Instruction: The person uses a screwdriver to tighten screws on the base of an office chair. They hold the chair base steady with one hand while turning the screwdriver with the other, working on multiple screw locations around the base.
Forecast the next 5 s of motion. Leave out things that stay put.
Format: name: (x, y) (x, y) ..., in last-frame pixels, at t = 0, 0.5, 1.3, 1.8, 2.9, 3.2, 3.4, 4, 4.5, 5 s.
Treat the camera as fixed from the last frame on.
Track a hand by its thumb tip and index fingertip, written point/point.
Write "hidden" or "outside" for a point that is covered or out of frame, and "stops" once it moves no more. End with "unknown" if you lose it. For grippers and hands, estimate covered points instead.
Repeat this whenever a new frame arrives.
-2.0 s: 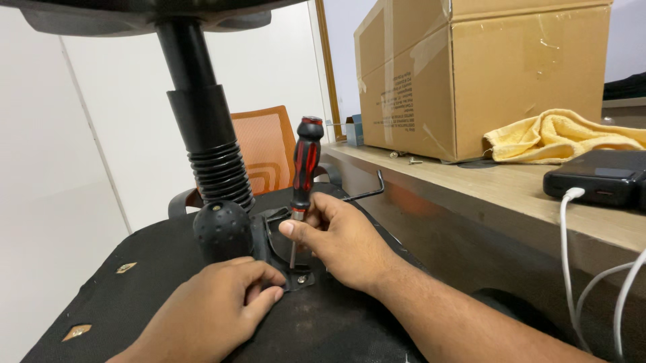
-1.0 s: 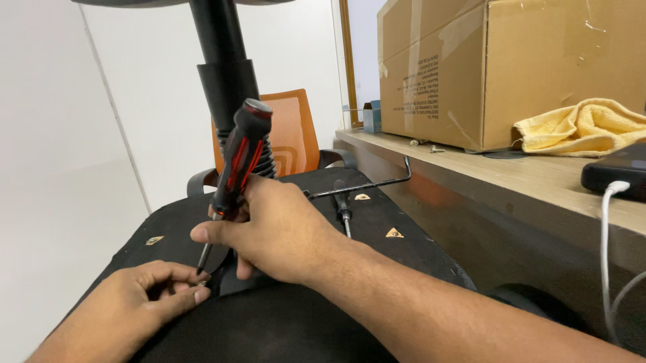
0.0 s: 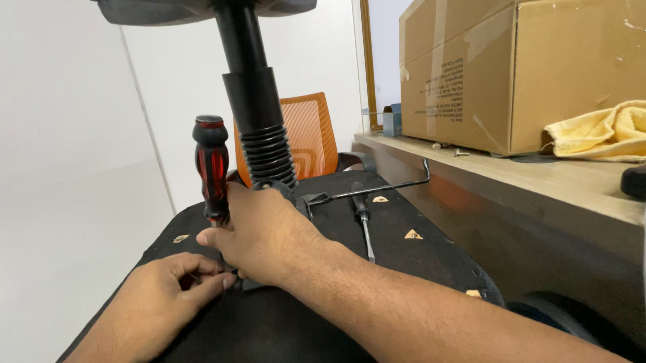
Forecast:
red and black screwdriver: (214, 187) (206, 187) (211, 184) (209, 180) (214, 189) (200, 191) (217, 190) (213, 185) (197, 190) (212, 185)
left hand: (231, 276)/(224, 288) (226, 281)/(220, 294) (225, 280)/(221, 294) (228, 278)/(220, 287) (221, 264)/(221, 278) (231, 261)/(224, 268) (231, 266)/(224, 283) (220, 260)/(229, 262) (220, 257)/(227, 257) (221, 260)/(234, 262)
right hand: (201, 237)/(228, 227) (196, 240)/(231, 224) (206, 211)/(225, 187) (179, 199)/(196, 176) (194, 224)/(210, 195) (185, 234)/(224, 210) (181, 223)/(202, 184) (264, 224)/(284, 186) (263, 228)/(285, 188) (194, 202)/(208, 177)

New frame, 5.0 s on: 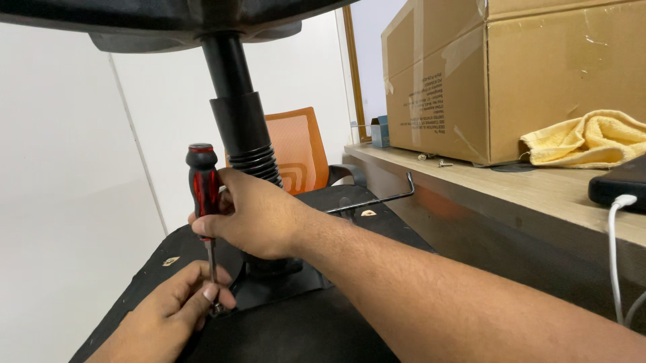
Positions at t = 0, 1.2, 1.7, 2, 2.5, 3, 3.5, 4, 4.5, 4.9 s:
red and black screwdriver: (206, 207) (199, 211) (206, 208) (205, 214) (198, 217) (201, 216) (196, 219) (258, 173) (314, 219) (328, 208)
left hand: (216, 279)/(229, 281) (222, 281)/(223, 290) (217, 281)/(219, 294) (220, 280)/(226, 295) (224, 287)/(222, 301) (220, 290)/(217, 299) (226, 288)/(220, 285) (228, 295)/(231, 272) (216, 308)/(195, 322) (216, 308)/(193, 321)
right hand: (190, 225)/(202, 200) (193, 239)/(210, 218) (191, 240)/(218, 214) (189, 242)/(202, 219) (188, 251)/(219, 230) (199, 244)/(212, 224) (189, 256)/(214, 232) (230, 175)/(250, 183) (298, 197)/(308, 223) (312, 188)/(316, 208)

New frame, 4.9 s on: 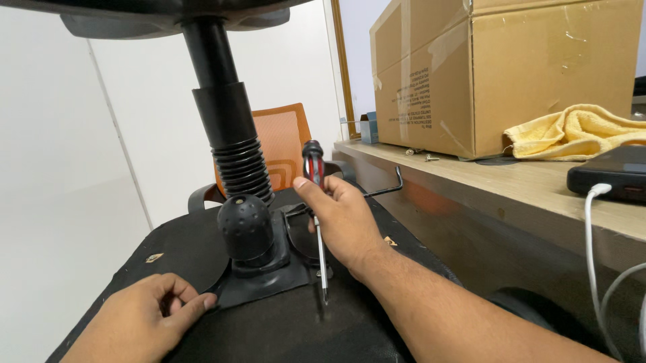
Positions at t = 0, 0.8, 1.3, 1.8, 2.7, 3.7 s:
red and black screwdriver: (316, 202) (320, 228) (312, 234) (312, 238) (310, 239) (313, 249)
left hand: (203, 307)/(179, 320) (211, 300)/(196, 301) (212, 298)/(194, 302) (213, 296)/(196, 303) (215, 293)/(194, 299) (219, 302)/(198, 308)
right hand: (299, 182)/(304, 202) (298, 216)/(314, 236) (291, 227)/(309, 244) (290, 231)/(310, 245) (289, 236)/(310, 247) (290, 246)/(311, 252)

